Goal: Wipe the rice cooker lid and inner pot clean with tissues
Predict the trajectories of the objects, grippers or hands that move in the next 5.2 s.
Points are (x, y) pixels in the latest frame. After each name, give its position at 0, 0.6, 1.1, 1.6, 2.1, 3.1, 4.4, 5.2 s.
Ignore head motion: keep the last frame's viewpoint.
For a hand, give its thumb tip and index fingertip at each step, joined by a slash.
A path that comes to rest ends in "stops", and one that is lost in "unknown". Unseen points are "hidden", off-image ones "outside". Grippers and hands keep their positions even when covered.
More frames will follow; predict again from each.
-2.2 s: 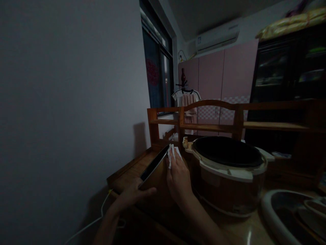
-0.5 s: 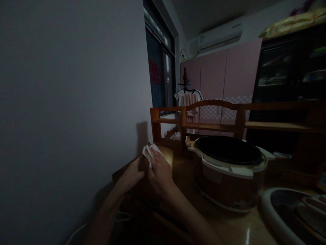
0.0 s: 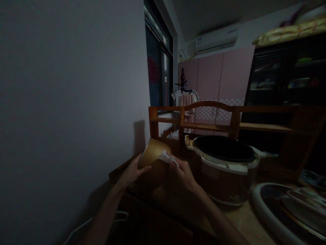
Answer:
gold inner pot: (154, 164) (150, 169) (148, 170) (153, 167) (148, 167) (150, 167) stops
white tissue: (167, 159) (160, 147) (157, 149) (175, 137) (167, 142) (168, 143) (165, 145) (161, 148)
left hand: (151, 166)/(149, 152) (143, 180)/(145, 164) (147, 156)/(144, 165) (148, 155)/(140, 166) (147, 154)/(139, 165) (149, 152)/(142, 165) (152, 150)/(147, 161) (152, 149)/(146, 160)
right hand: (173, 161)/(165, 157) (161, 152)/(158, 143) (158, 155)/(156, 146) (178, 141)/(175, 137) (168, 146)/(162, 146) (168, 148)/(164, 141) (164, 153)/(162, 143) (162, 160)/(158, 149)

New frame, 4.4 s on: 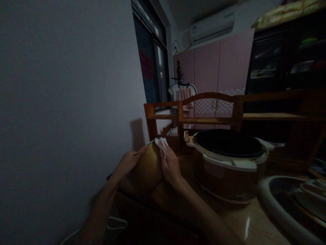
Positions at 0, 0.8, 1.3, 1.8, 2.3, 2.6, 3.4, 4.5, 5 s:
gold inner pot: (147, 167) (147, 167) (151, 163) (150, 163) (151, 165) (150, 164) (153, 163) stops
white tissue: (161, 144) (157, 147) (165, 167) (179, 159) (174, 150) (175, 153) (175, 164) (166, 164) (173, 173)
left hand: (147, 150)/(143, 163) (148, 149)/(143, 162) (148, 148)/(143, 162) (146, 146)/(141, 161) (149, 148)/(143, 162) (151, 147)/(143, 162) (152, 146)/(145, 159) (153, 146)/(146, 159) (153, 142)/(146, 154)
right hand: (162, 152)/(158, 142) (160, 161)/(154, 149) (171, 183)/(161, 170) (180, 168)/(179, 155) (176, 156)/(173, 148) (176, 160)/(176, 149) (177, 175)/(175, 161) (168, 181)/(161, 166) (176, 191)/(173, 173)

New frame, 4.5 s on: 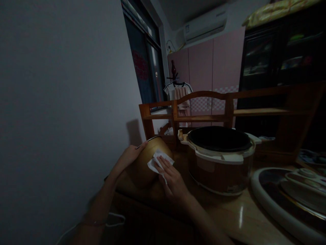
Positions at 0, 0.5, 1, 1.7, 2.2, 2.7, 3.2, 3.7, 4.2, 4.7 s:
white tissue: (159, 162) (167, 170) (170, 171) (171, 172) (177, 163) (162, 147) (158, 159) (180, 156) (165, 148) (152, 151)
left hand: (148, 146)/(141, 158) (147, 142)/(142, 154) (143, 141)/(139, 154) (143, 140)/(139, 154) (145, 142)/(140, 155) (150, 144)/(144, 157) (148, 144)/(141, 157) (142, 148)/(135, 161) unknown
right hand: (162, 178)/(154, 164) (170, 187)/(167, 170) (173, 185)/(172, 169) (173, 184)/(173, 169) (177, 173)/(178, 160) (160, 153)/(157, 144) (164, 167)/(155, 160) (179, 166)/(180, 154) (165, 152)/(164, 142) (152, 164)/(146, 152)

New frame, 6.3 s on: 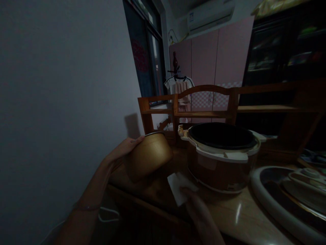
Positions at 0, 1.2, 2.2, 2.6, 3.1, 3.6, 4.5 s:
white tissue: (179, 187) (179, 188) (181, 186) (182, 184) (186, 152) (164, 140) (147, 146)
right hand: (185, 191)/(184, 187) (185, 187)/(183, 181) (187, 184)/(186, 180) (188, 180)/(186, 179) (182, 161)/(178, 169) (164, 152)/(157, 150) (142, 168)/(144, 146)

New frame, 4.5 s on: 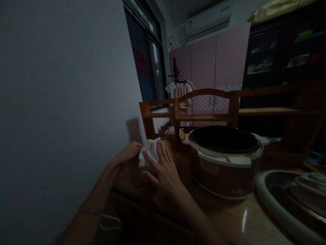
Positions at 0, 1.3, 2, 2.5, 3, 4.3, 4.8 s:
white tissue: (149, 151) (178, 146) (157, 150) (158, 166) (173, 148) hidden (176, 152)
left hand: (148, 148)/(142, 156) (150, 146)/(144, 157) (151, 147)/(143, 157) (150, 148)/(143, 158) (149, 150)/(137, 160) (146, 150)/(134, 159) (142, 146)/(133, 158)
right hand: (145, 173)/(146, 151) (173, 153)/(182, 136) (157, 160)/(152, 148) (161, 180)/(154, 165) (174, 152)/(168, 160) unknown

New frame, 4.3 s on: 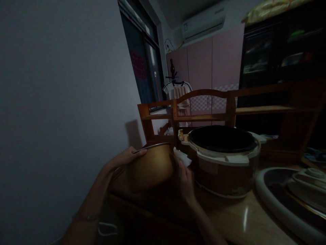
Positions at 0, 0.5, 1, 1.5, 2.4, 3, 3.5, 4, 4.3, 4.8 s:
gold inner pot: (151, 166) (148, 164) (149, 161) (148, 160) (150, 160) (151, 159) (152, 162) (150, 168) (150, 165) (149, 162)
white tissue: hidden (176, 152) (179, 157) (176, 161) (162, 175) (152, 185) (185, 181) (183, 178) stops
left hand: (146, 152)/(134, 161) (141, 148)/(133, 160) (146, 143)/(138, 156) (148, 141)/(139, 154) (150, 142)/(142, 154) (150, 140)/(143, 153) (151, 144)/(143, 156) (142, 151)/(139, 161) (143, 149)/(146, 146) (143, 143)/(148, 141)

